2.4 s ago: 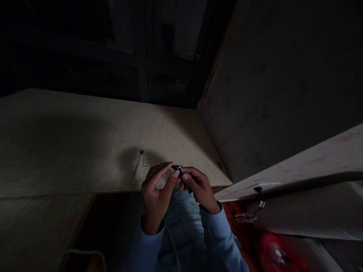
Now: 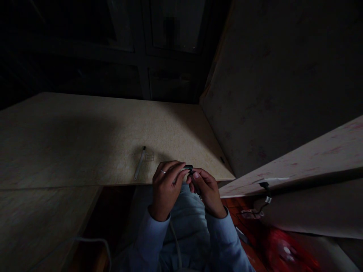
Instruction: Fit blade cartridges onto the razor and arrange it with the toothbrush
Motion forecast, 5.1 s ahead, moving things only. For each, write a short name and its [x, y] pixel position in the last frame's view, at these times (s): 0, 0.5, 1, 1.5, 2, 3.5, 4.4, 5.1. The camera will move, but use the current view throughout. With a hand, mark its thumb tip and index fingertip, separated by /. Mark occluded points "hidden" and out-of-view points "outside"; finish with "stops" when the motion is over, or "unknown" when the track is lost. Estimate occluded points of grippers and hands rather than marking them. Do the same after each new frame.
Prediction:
black and silver razor: [192, 175] [191, 176] [191, 176] [207, 167] [218, 160] [215, 161] stops
white toothbrush with dark bristles: [140, 162] [140, 162] [140, 162] [140, 162] [140, 162] [138, 163] [142, 157] [185, 158]
left hand: [185, 169]/[187, 165] [185, 169]/[188, 165] [184, 169]/[188, 165] [181, 168]/[184, 163] [184, 170]/[187, 168] [138, 169]/[137, 165] [140, 165]/[138, 163] [179, 166]/[179, 163]
right hand: [194, 172]/[187, 173] [193, 173]/[186, 173] [193, 173]/[186, 173] [208, 167]/[205, 168] [217, 160]/[215, 162] [188, 168]/[186, 167] [189, 167]/[186, 167] [188, 165]/[185, 165]

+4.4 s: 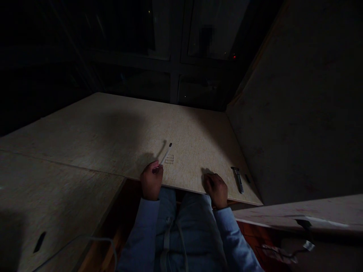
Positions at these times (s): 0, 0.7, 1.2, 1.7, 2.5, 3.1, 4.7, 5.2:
white toothbrush with dark bristles: [164, 159] [208, 167] [212, 169] [208, 169] [210, 172] [223, 173] [225, 172] [227, 173]
left hand: [161, 166]/[159, 163] [198, 175]/[198, 171] [203, 179]/[203, 175] [204, 180]/[205, 176] [205, 187]/[206, 182] stops
right hand: [207, 178]/[204, 176] [207, 175]/[203, 175] [207, 175]/[203, 176] [208, 175]/[204, 176] [209, 176]/[207, 182] [222, 178]/[222, 184] [227, 175]/[224, 180] [229, 177]/[228, 179]

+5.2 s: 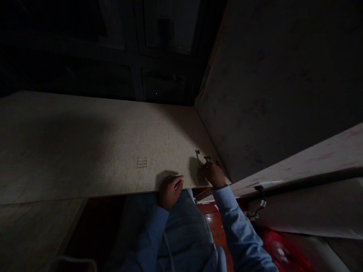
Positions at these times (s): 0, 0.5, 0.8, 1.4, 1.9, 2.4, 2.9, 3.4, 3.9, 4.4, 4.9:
clear plastic cartridge holder: [142, 162] [142, 162] [142, 162] [141, 164] [152, 165] [198, 151] hidden hidden hidden hidden hidden
left hand: [181, 181]/[184, 178] [158, 171]/[159, 167] [145, 168]/[140, 157] [146, 167]/[140, 159] [158, 167]/[154, 158] [202, 156]/[200, 146] [213, 152]/[208, 147] [213, 150]/[210, 150] [214, 153]/[213, 151] [214, 149]/[214, 148] [159, 155]/[162, 153]
right hand: [203, 168]/[203, 169] [202, 174]/[198, 176] [218, 169]/[218, 165] [219, 167]/[217, 167] [219, 168]/[217, 166] [220, 178]/[218, 174] [219, 180]/[218, 177] [219, 180]/[216, 177] [217, 181]/[215, 177] [217, 181]/[215, 177] [223, 180]/[221, 179]

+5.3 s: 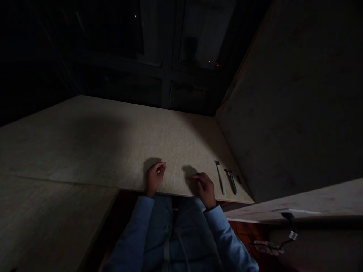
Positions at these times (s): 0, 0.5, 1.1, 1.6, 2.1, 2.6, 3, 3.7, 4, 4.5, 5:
right hand: [198, 180]/[192, 180] [193, 182]/[187, 179] [192, 182]/[187, 179] [192, 183]/[186, 180] [194, 185]/[188, 182] [236, 179]/[235, 173] unknown

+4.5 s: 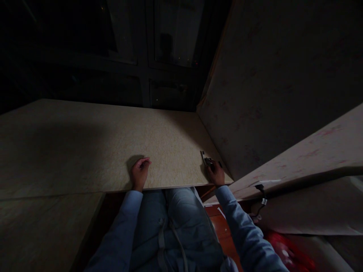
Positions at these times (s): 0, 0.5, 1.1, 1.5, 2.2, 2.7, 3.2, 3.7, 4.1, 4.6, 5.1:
black and silver razor: [210, 165] [211, 165] [212, 165] [212, 163] [215, 163] [213, 163] [209, 164] [164, 163] [157, 165] stops
white toothbrush with dark bristles: [205, 164] [205, 164] [205, 164] [205, 164] [202, 161] [163, 157] [145, 160] stops
left hand: [148, 161]/[149, 160] [148, 161]/[149, 160] [150, 161]/[151, 160] [180, 163]/[181, 160] [202, 167]/[201, 165] [163, 163]/[163, 163] [148, 164]/[149, 161] [146, 165]/[148, 161] [145, 164]/[148, 162] [144, 163]/[145, 162] [144, 163]/[144, 162]
right hand: [208, 166]/[209, 161] [208, 166]/[209, 162] [209, 164]/[209, 161] [210, 164]/[211, 161] [212, 164]/[213, 161] [211, 164]/[212, 162] [207, 165]/[209, 163] [164, 161]/[165, 153] [154, 162]/[158, 155] [210, 162]/[210, 157] [218, 164]/[217, 165]

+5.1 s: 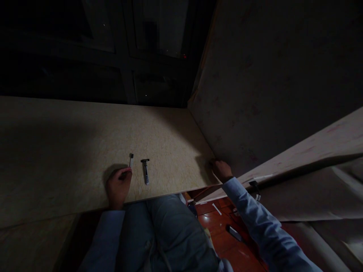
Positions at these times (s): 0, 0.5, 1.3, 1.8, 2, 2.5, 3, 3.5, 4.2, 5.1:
clear plastic cartridge holder: hidden hidden hidden hidden hidden hidden hidden [174, 168] [165, 166] [164, 166]
left hand: [130, 171]/[130, 170] [128, 171]/[130, 169] [129, 171]/[130, 169] [129, 172]/[131, 169] [129, 172]/[131, 169] [129, 172]/[131, 169] [129, 172]/[131, 169] [128, 172]/[131, 169] [134, 170]/[137, 169] [153, 167]/[156, 168]
right hand: [213, 164]/[211, 165] [211, 157]/[209, 157] [193, 165]/[192, 167] [162, 167]/[156, 169] [156, 165]/[153, 166] [153, 167]/[150, 167] [165, 163]/[162, 162] [176, 173]/[172, 163] [169, 165]/[167, 161] [174, 158]/[172, 160]

